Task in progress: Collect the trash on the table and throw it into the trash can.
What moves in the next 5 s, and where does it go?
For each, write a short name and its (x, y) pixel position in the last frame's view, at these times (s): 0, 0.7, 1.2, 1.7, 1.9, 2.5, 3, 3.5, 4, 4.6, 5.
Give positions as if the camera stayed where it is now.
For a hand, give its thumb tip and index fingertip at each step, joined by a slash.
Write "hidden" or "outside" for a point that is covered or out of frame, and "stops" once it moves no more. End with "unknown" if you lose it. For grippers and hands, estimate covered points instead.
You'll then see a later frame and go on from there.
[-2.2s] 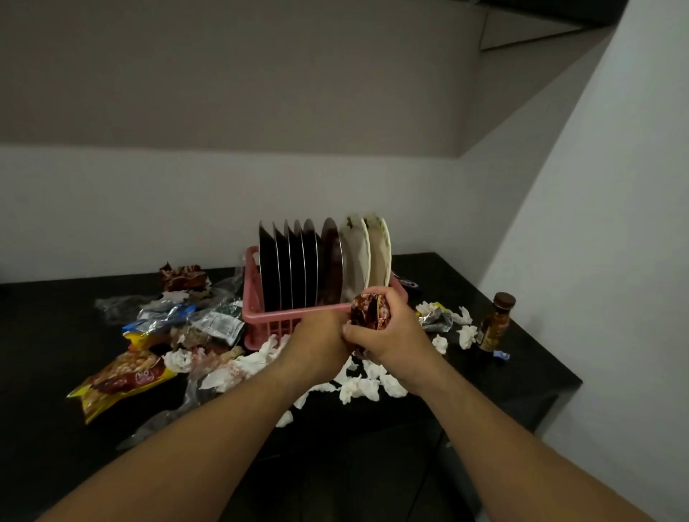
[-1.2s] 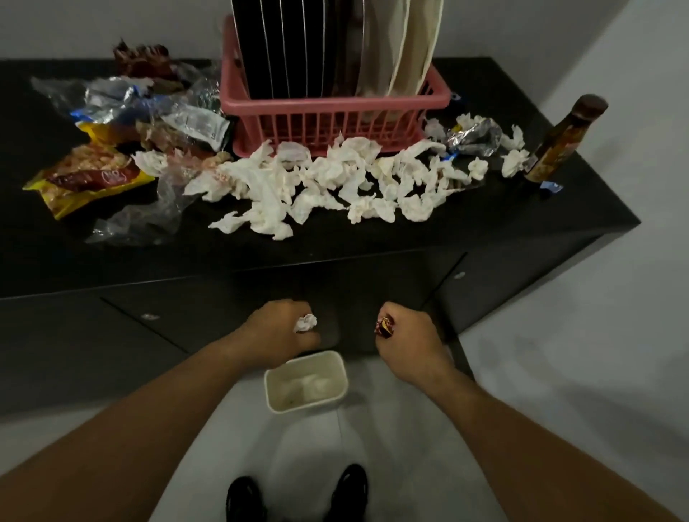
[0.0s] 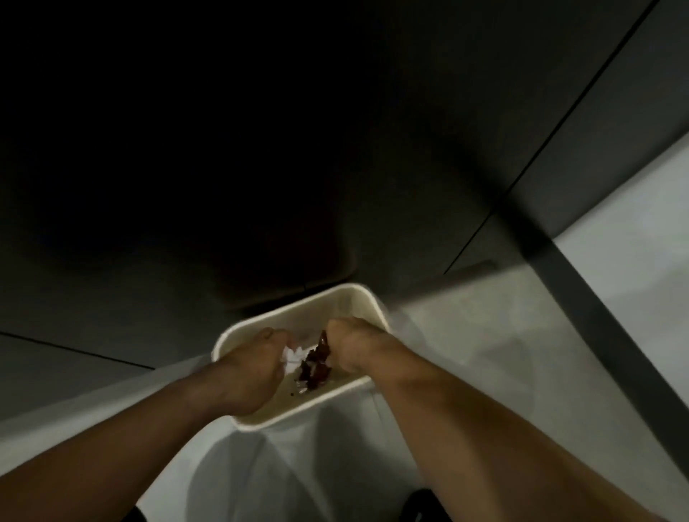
crumpled white tissue: (293, 358) (323, 351) (268, 341) hidden hidden hidden hidden hidden hidden hidden hidden
left hand: (283, 360)/(299, 344) (326, 358)/(324, 336) (353, 239)/(350, 252) unknown
right hand: (330, 361)/(331, 349) (349, 321)/(345, 306) (388, 226)/(378, 214) unknown

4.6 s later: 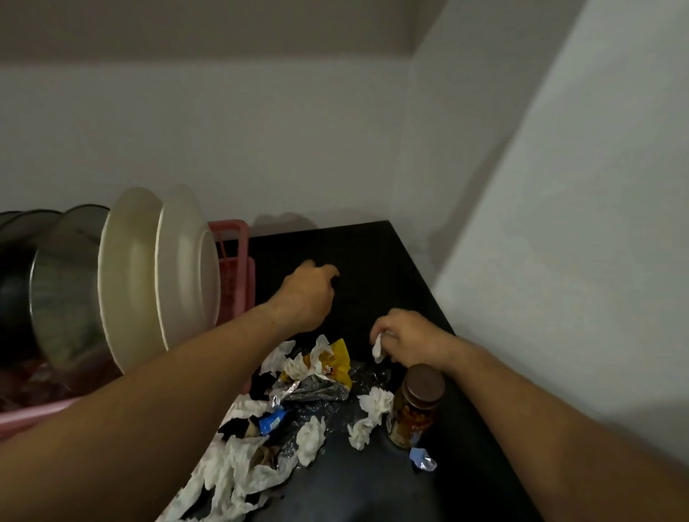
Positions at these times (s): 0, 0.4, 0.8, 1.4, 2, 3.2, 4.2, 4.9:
crumpled white tissue: (379, 347) (395, 315) (390, 277) (351, 291) hidden hidden hidden hidden
white tissue scrap: (312, 357) (312, 357) (321, 347) (304, 334) (266, 287) hidden hidden hidden
white tissue scrap: (277, 357) (277, 357) (277, 357) (277, 357) (277, 357) hidden (253, 361) hidden
yellow and silver foil wrapper: (320, 381) (320, 381) (320, 381) (320, 381) (273, 356) (360, 353) hidden (378, 345)
left hand: (330, 282)/(337, 266) (316, 293)/(314, 312) (316, 361)/(297, 358) (295, 323)/(309, 315) (287, 268)/(266, 274) (290, 366)/(289, 351) (253, 363)/(255, 365) outside
right hand: (376, 335)/(367, 343) (401, 301)/(385, 317) (357, 278)/(379, 293) (340, 299)/(340, 307) (290, 382)/(292, 356) (361, 329)/(367, 322) (285, 360)/(292, 397) outside

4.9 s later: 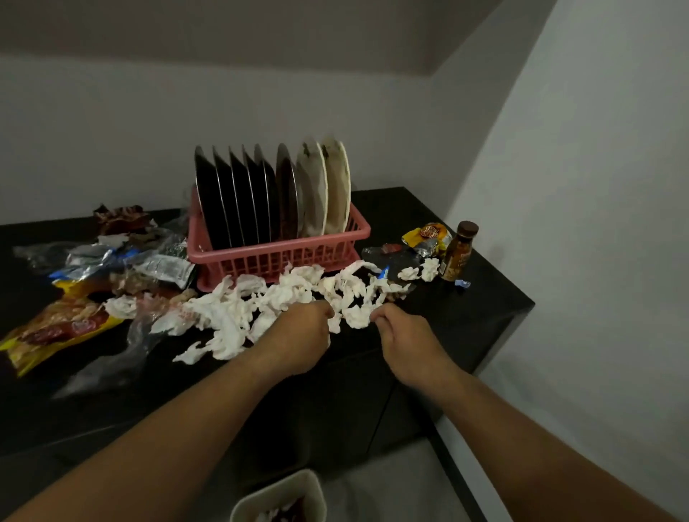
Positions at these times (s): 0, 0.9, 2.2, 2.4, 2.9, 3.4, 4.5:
left hand: (321, 319)/(330, 309) (271, 482)/(258, 510) (298, 480)/(299, 480) (326, 440)/(327, 439) (385, 325)/(381, 330) (415, 238)/(411, 242) (397, 239)/(394, 238)
right hand: (377, 318)/(367, 318) (304, 511)/outside (320, 474)/(317, 477) (349, 434)/(346, 437) (422, 347)/(414, 339) (452, 236)/(444, 233) (430, 256)/(407, 236)

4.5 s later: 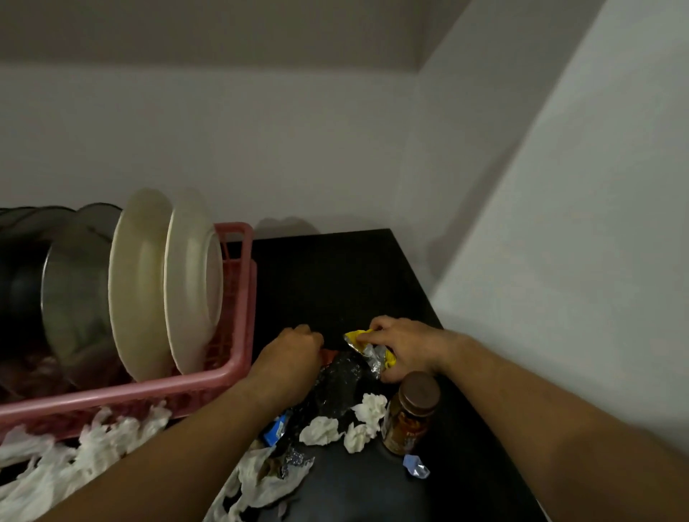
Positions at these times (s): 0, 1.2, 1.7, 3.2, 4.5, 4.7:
yellow and silver foil wrapper: (371, 350) (476, 357) (474, 399) hidden outside outside
small red wrapper: (327, 355) hidden hidden hidden outside outside
white tissue wad: (320, 432) (320, 432) (334, 406) hidden hidden hidden
left hand: (323, 350)/(324, 342) (334, 389)/(319, 394) (339, 415)/(329, 412) outside outside outside
right hand: (380, 378)/(354, 333) (444, 346)/(444, 350) (439, 374)/(452, 401) outside outside outside

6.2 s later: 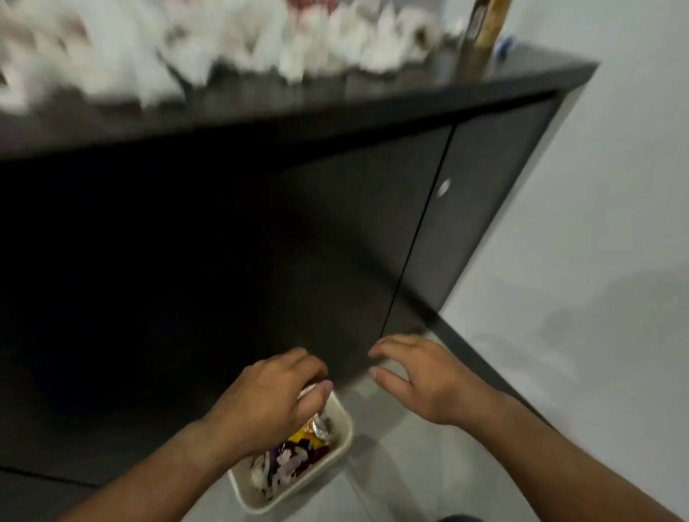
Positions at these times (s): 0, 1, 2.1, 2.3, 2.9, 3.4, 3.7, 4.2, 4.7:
twisted white tissue: (441, 77) (441, 77) (441, 77) (441, 77) (433, 76) (425, 75) (431, 95) hidden hidden
brown drink bottle: (488, 22) (488, 22) outside outside (590, 13) (584, 17) (567, 25) (578, 4) outside
left hand: (335, 384)/(331, 377) outside outside outside (513, 4)/(513, 7) (518, 8)/(491, 29) outside/(463, 3) (496, 15)/(473, 30) outside
right hand: (368, 368)/(364, 352) outside outside outside outside outside outside outside outside

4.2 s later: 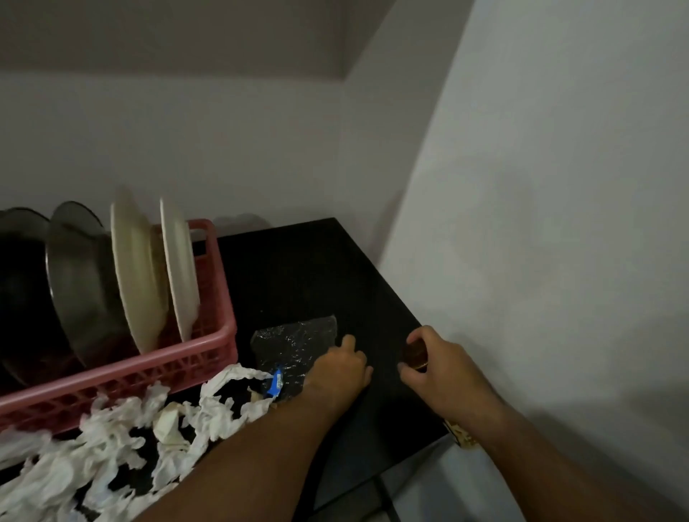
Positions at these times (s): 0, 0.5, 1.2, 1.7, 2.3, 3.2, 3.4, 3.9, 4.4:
brown drink bottle: (439, 395) (367, 457) hidden outside outside outside outside outside hidden
left hand: (375, 366)/(363, 359) (290, 360)/(297, 344) outside outside outside outside outside outside outside
right hand: (395, 364)/(405, 340) (322, 380)/(343, 356) outside outside outside outside outside outside outside

